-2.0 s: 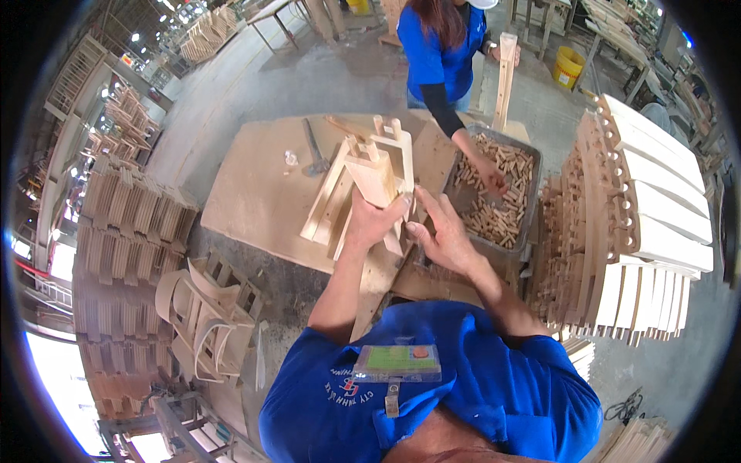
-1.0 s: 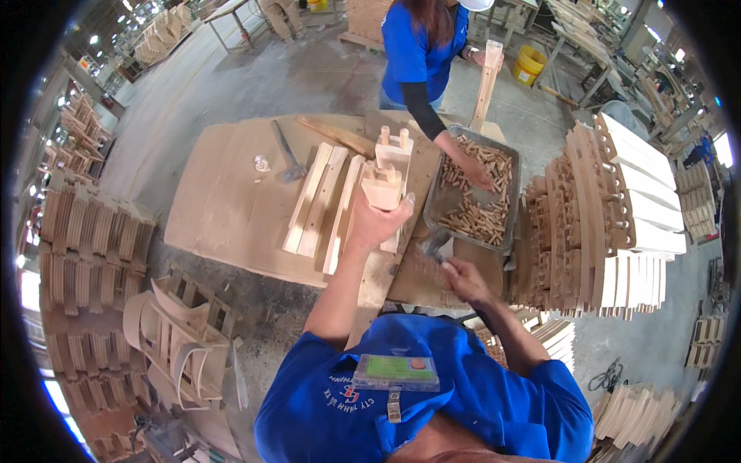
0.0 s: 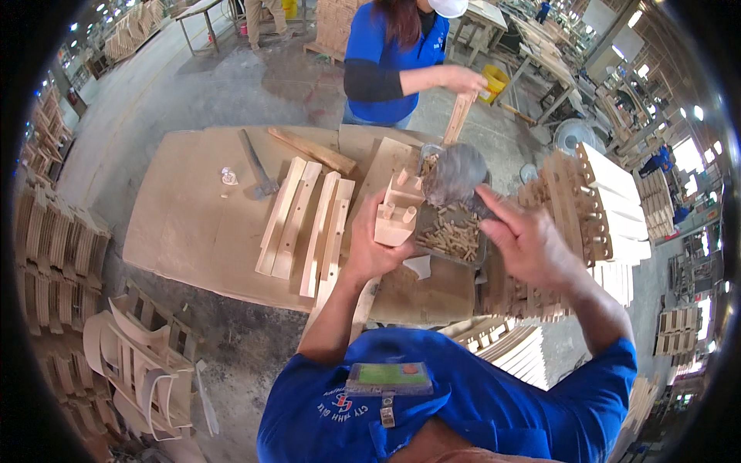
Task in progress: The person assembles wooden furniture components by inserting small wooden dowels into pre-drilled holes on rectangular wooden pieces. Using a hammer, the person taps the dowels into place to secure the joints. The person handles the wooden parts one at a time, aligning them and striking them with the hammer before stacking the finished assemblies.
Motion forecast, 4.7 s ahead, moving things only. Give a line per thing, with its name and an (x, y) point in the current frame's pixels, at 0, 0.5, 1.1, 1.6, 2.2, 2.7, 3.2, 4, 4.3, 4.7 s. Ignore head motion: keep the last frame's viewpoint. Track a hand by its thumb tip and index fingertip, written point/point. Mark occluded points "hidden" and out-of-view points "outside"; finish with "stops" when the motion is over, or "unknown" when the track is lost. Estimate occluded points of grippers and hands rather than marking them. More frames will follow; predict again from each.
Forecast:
pair of wooden rails with dowels: (398, 212) (404, 220) (390, 206) (398, 209) (398, 206) (396, 206) (394, 215) (367, 206) (349, 188) (337, 255)
black rubber mallet: (475, 194) (452, 173) (490, 154) (549, 140) (600, 112) (550, 91) (500, 160) (447, 202) (441, 247) (402, 251)
left hand: (409, 234)/(396, 193) (409, 241)/(397, 201) (400, 228)/(383, 188) (407, 230)/(385, 188) (406, 232)/(386, 188) (399, 229)/(382, 189) (402, 240)/(384, 195) (385, 244)/(375, 218) (376, 238)/(362, 225) (333, 235)/(340, 237)
right hand: (498, 210)/(489, 173) (478, 201)/(462, 166) (505, 189)/(491, 142) (553, 186)/(531, 135) (566, 156)/(548, 84) (507, 164)/(487, 147) (478, 209)/(478, 193) (455, 223)/(457, 229) (444, 261)/(446, 274) (388, 288)/(396, 263)

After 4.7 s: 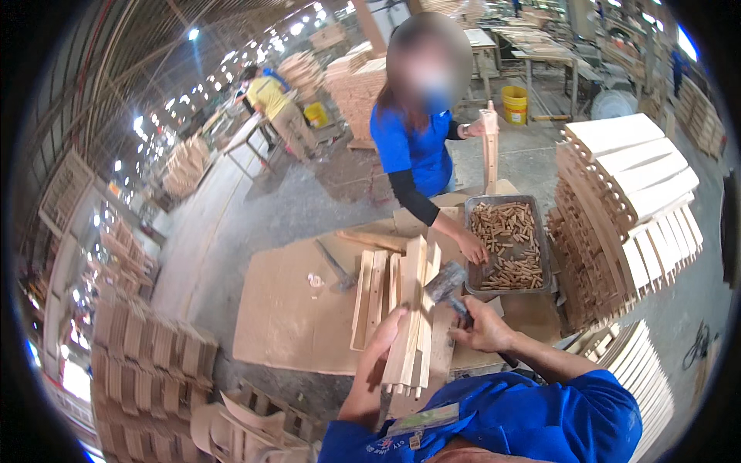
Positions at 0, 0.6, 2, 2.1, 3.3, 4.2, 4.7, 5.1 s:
pair of wooden rails with dowels: (412, 318) (408, 322) (432, 269) (434, 270) (417, 280) (434, 272) (599, 227) (683, 227)
black rubber mallet: (456, 300) (429, 294) (504, 204) (477, 238) (485, 267) (465, 325) (483, 326) (497, 326)
left hand: (402, 302)/(414, 303) (392, 321)/(421, 305) (453, 289)/(422, 263) (453, 290)/(422, 263) (448, 303)/(425, 283) (454, 302)/(431, 269) (568, 302)/(563, 228) (563, 287)/(561, 238)
right hand: (451, 334)/(454, 311) (440, 314)/(431, 296) (472, 246)/(474, 223) (468, 261)/(469, 241) (478, 287)/(485, 277) (466, 338)/(469, 305) (533, 318)/(579, 235) (703, 214)/(691, 212)

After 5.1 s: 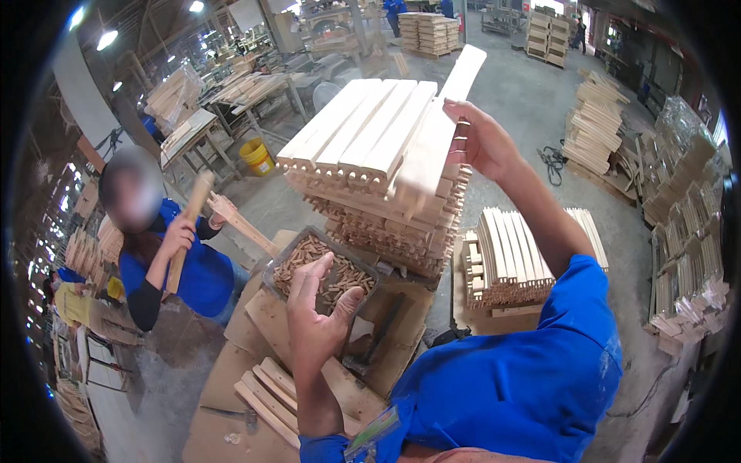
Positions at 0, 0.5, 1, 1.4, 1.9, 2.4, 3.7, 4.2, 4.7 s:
pair of wooden rails with dowels: (438, 133) (428, 133) (427, 138) (427, 148) stops
left hand: (365, 290)/(330, 255) (339, 308)/(317, 286) (344, 311)/(326, 292) (355, 322)/(339, 306) (350, 382)/(335, 377) (318, 427)/(306, 433) (326, 400)/(296, 416) (313, 389)/(287, 388) (297, 398)/(291, 385)
right hand: (449, 105)/(439, 114) (428, 119)/(431, 136) (435, 128)/(434, 140) (448, 132)/(444, 138) (392, 319)/(374, 306) (407, 353)/(395, 345) (350, 400)/(336, 392) (305, 386)/(296, 375) (296, 376)/(290, 363)

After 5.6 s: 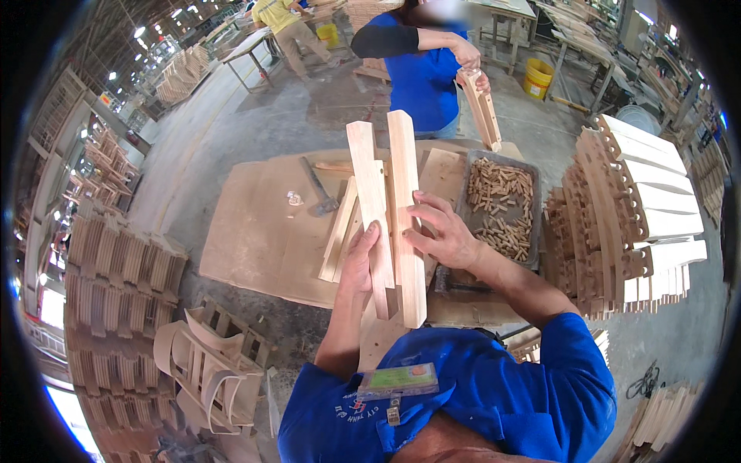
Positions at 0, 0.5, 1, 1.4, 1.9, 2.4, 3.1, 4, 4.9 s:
pair of drilled wooden rails: (389, 218) (385, 218) (400, 225) (394, 243) (394, 242) (405, 238) (423, 241) (417, 242) (410, 230)
small wooden dowel: hidden hidden hidden hidden hidden (454, 188) hidden hidden (402, 197)
left hand: (373, 223)/(389, 214) (396, 231)/(389, 208) (399, 243)/(395, 223) (418, 254)/(395, 212) (415, 252)/(397, 215) (425, 253)/(409, 220) (437, 254)/(424, 221) (434, 250)/(422, 219) (428, 249)/(415, 217)
right hand: (417, 238)/(407, 234) (419, 238)/(406, 227) (400, 258)/(418, 205) (431, 257)/(435, 219) (507, 229)/(508, 228) (458, 195)/(457, 189) (422, 201)/(421, 193) (401, 206)/(417, 196) (510, 226)/(515, 228)

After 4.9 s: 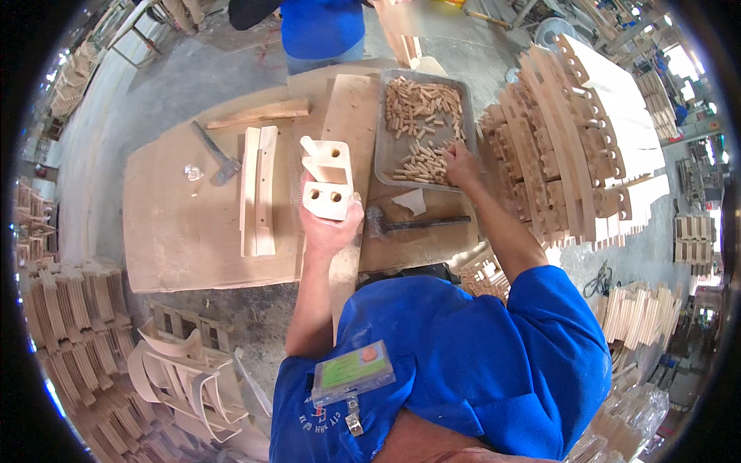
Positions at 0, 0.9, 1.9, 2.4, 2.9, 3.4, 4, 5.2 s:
pair of drilled wooden rails: (328, 182) (353, 183) (344, 170) (330, 174) (341, 174) (350, 191) (318, 174) (340, 168)
small wooden dowel: (309, 145) hidden (331, 133) (312, 137) (327, 131) (311, 134) (293, 137) (324, 130)
small wooden dowel: hidden hidden (354, 137) (336, 140) (350, 135) (337, 138) (323, 142) (347, 133)
small wooden dowel: hidden hidden hidden (433, 150) (397, 165) (341, 171) (299, 177) (327, 171)
left hand: (355, 201)/(330, 165) (372, 203)/(345, 160) (366, 192)/(337, 155) (356, 195)/(329, 164) (365, 197)/(340, 160) (373, 197)/(348, 161) (345, 189)/(316, 163) (361, 191)/(340, 160)
right hand: (443, 150)/(448, 151) (363, 162)/(368, 150) (442, 154)/(442, 154) (444, 140)/(432, 140) (412, 160)/(405, 158) (353, 195)/(347, 181) (404, 133)/(409, 141) (427, 139)/(426, 128)

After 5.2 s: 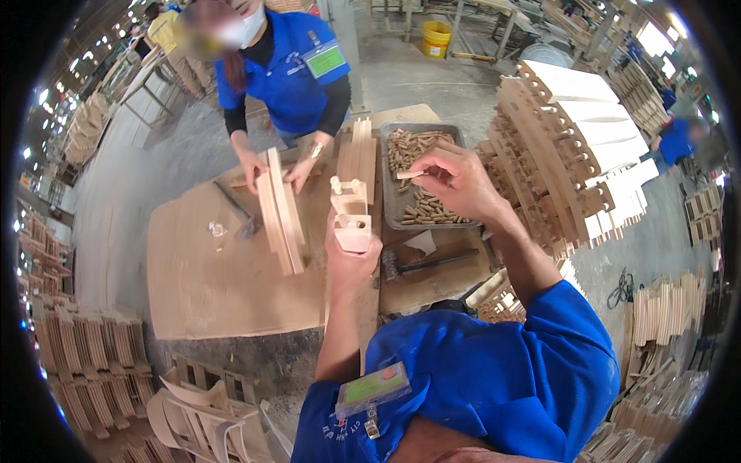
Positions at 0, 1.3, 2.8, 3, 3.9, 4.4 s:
pair of drilled wooden rails: (352, 216) (346, 228) (391, 216) (436, 194) (334, 235) (335, 237)
left hand: (372, 235)/(352, 209) (370, 231)/(347, 211) (307, 224)/(322, 204) (342, 228)/(381, 200) (372, 251)/(320, 206) (356, 250)/(321, 213)
right hand: (421, 181)/(419, 172) (366, 229)/(366, 210) (382, 238)/(381, 207) (401, 221)/(409, 170) (343, 275)/(352, 224) (447, 199)/(451, 199)

